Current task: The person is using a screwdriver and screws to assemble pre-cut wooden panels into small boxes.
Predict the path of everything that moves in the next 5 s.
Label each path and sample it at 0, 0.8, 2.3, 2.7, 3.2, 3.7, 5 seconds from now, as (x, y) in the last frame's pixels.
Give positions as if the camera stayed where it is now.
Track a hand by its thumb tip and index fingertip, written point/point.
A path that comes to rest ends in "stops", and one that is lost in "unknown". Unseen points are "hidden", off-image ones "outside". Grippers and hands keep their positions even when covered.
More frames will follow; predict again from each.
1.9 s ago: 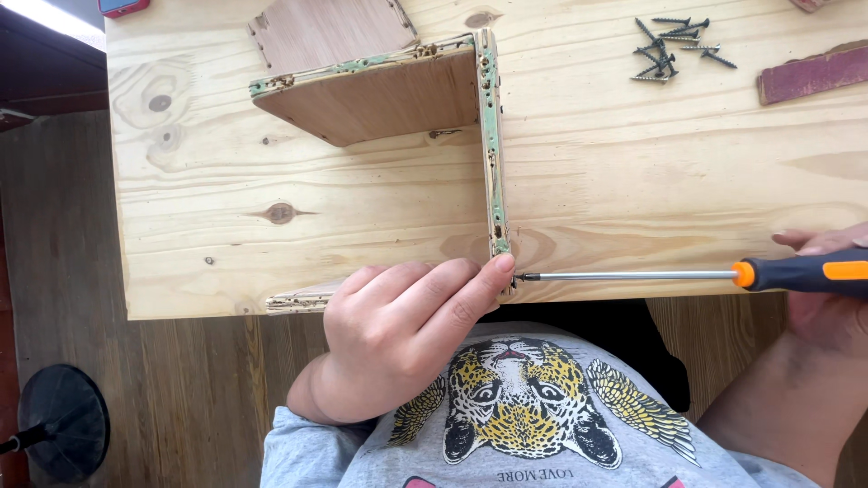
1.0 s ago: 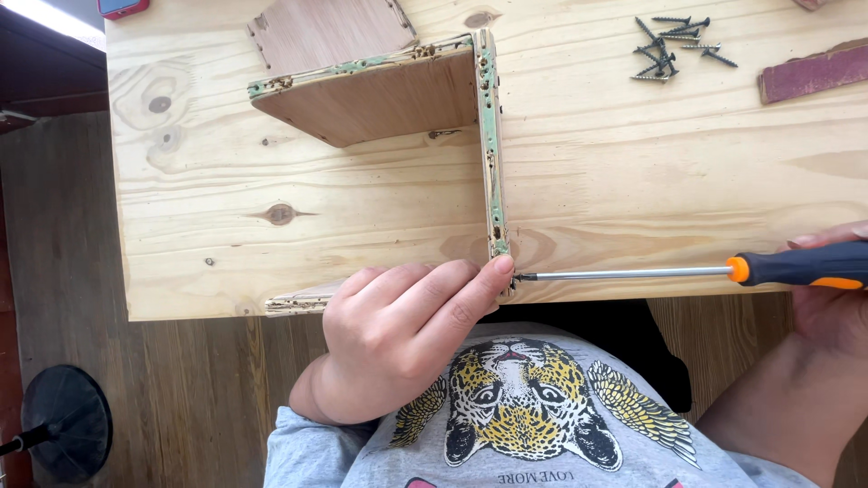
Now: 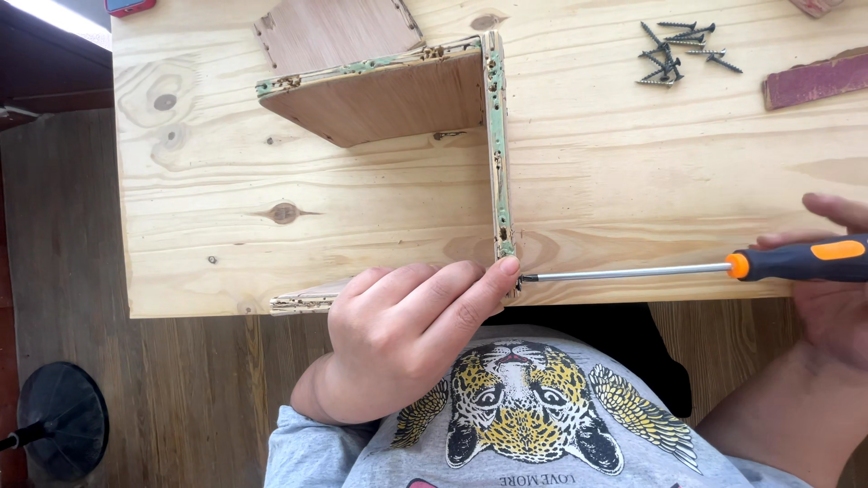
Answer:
black and orange screwdriver: (734, 266) (735, 278) (813, 196) outside outside hidden (697, 182)
three-sided plywood box frame: (418, 178) (419, 177) (411, 161) (455, 179) (418, 237) (386, 224) (386, 224)
small square plywood panel: (339, 30) (339, 30) (339, 30) (339, 30) (339, 30) (339, 30) (628, 103)
left hand: (503, 282)/(511, 265) (503, 280)/(514, 262) (553, 219)/(439, 220) (434, 256)/(406, 265) (297, 268)/(324, 240) (268, 56)/(265, 14) (583, 36)/outside
right hand: outside/(823, 248) outside/(848, 242) outside outside outside unknown

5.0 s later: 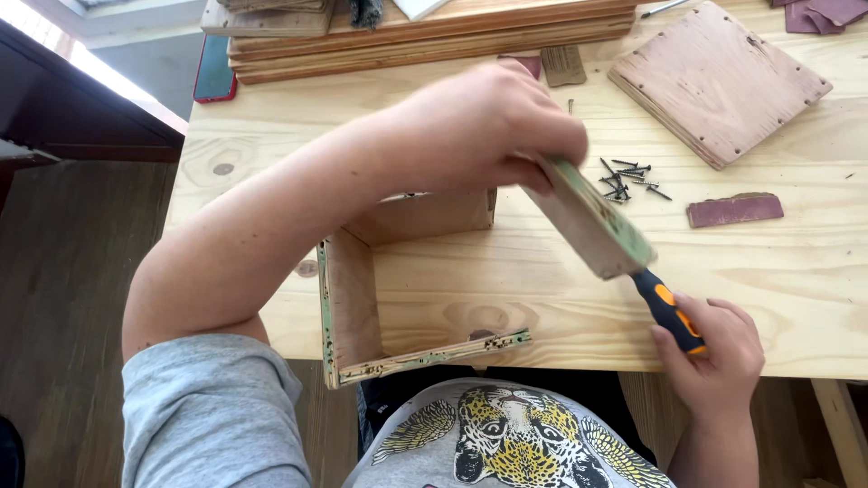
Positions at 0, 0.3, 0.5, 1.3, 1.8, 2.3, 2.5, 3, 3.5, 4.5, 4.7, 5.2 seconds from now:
black and orange screwdriver: (643, 277) (607, 263) stops
three-sided plywood box frame: (404, 278) (404, 278) (404, 278) (425, 279) (422, 281) (418, 258) (418, 258) (425, 274) (422, 274) (418, 290) (420, 289) (424, 285)
small square plywood panel: (586, 217) (575, 276) (561, 280) (526, 257) (527, 256) (529, 255) (530, 255) (528, 259) (530, 257) (524, 264) (526, 265) (534, 265)
left hand: (559, 175)/(562, 151) (542, 241)/(570, 225) (526, 246)/(552, 239) (483, 206)/(509, 170) (476, 217)/(511, 163) (521, 367)/(471, 349) (522, 365)/(472, 339) (482, 205)/(506, 155) (481, 197)/(507, 164) (476, 193)/(521, 174) stops
right hand: (666, 326)/(688, 302) (639, 325)/(659, 298) (629, 371)/(646, 315) (532, 347)/(550, 282) (533, 351)/(551, 286) (521, 358)/(551, 285) (522, 357)/(545, 285) (540, 352)/(548, 282) (541, 353)/(552, 288) (627, 203)/(629, 192) (624, 200)/(622, 202) (567, 181)/(563, 179)

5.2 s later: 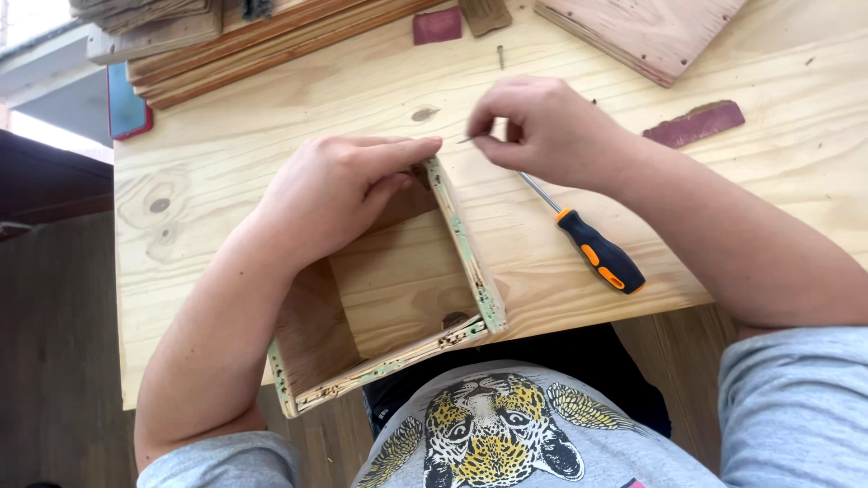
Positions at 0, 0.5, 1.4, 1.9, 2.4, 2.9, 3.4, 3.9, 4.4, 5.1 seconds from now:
black and orange screwdriver: (562, 214) (562, 214) (562, 214) (563, 209) (594, 160) (629, 104) (624, 108) (627, 105) (624, 91) (625, 102)
three-sided plywood box frame: (366, 287) (374, 282) (372, 283) (373, 285) (375, 278) stops
black screw: (465, 140) (448, 148) (446, 147) (447, 148) (448, 145) (449, 142) (439, 154) (434, 162) stops
left hand: (398, 179)/(438, 150) (399, 177)/(440, 145) (397, 177)/(436, 145) (401, 179)/(437, 147) (400, 176)/(436, 146) (401, 170)/(436, 141) (400, 172)/(436, 143) (403, 173)/(438, 145) (399, 169)/(435, 144) (397, 179)/(426, 123)
right hand: (491, 142)/(486, 141) (454, 148)/(450, 147) (468, 101)/(456, 99) (617, 268)/(614, 221) unknown

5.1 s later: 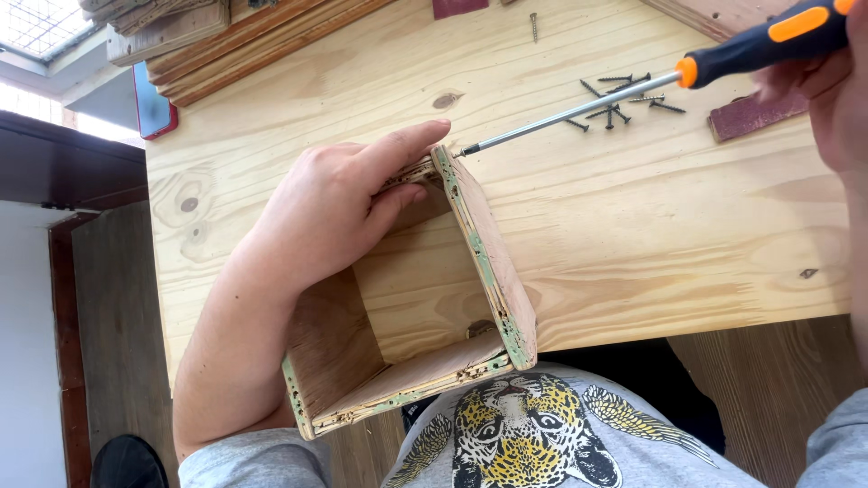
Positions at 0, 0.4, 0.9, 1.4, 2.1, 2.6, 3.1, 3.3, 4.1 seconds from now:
black and orange screwdriver: (684, 73) (675, 70) (680, 75) (681, 82) (676, 83) (668, 82) (628, 182) (594, 215) (608, 213)
black screw: (576, 125) (576, 125) (576, 125) (576, 125) (576, 125) (576, 125) (576, 125) (576, 125) (547, 139)
right hand: (851, 7)/(777, 15) (860, 6)/(791, 6) (849, 8)/(776, 20) (839, 7)/(771, 24) (840, 52)/(775, 42) (852, 9)/(797, 28) (734, 222)/(731, 189) (647, 283)/(645, 244) (565, 126)/(583, 109)

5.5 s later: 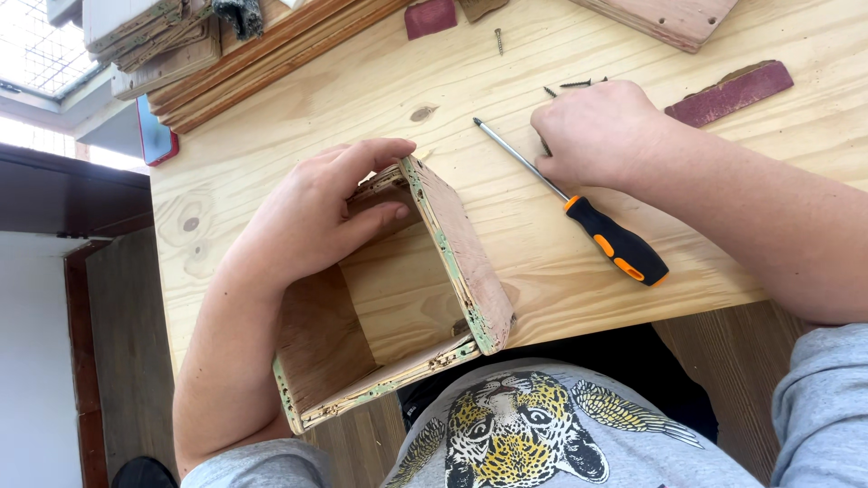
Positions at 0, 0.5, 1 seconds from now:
black screw: (545, 146) (482, 158) (444, 169)
left hand: (401, 210)/(408, 149) (408, 209)/(413, 150) (388, 202)/(414, 179)
right hand: (546, 153)/(567, 145) (502, 152)/(504, 151) (460, 163)/(454, 166)

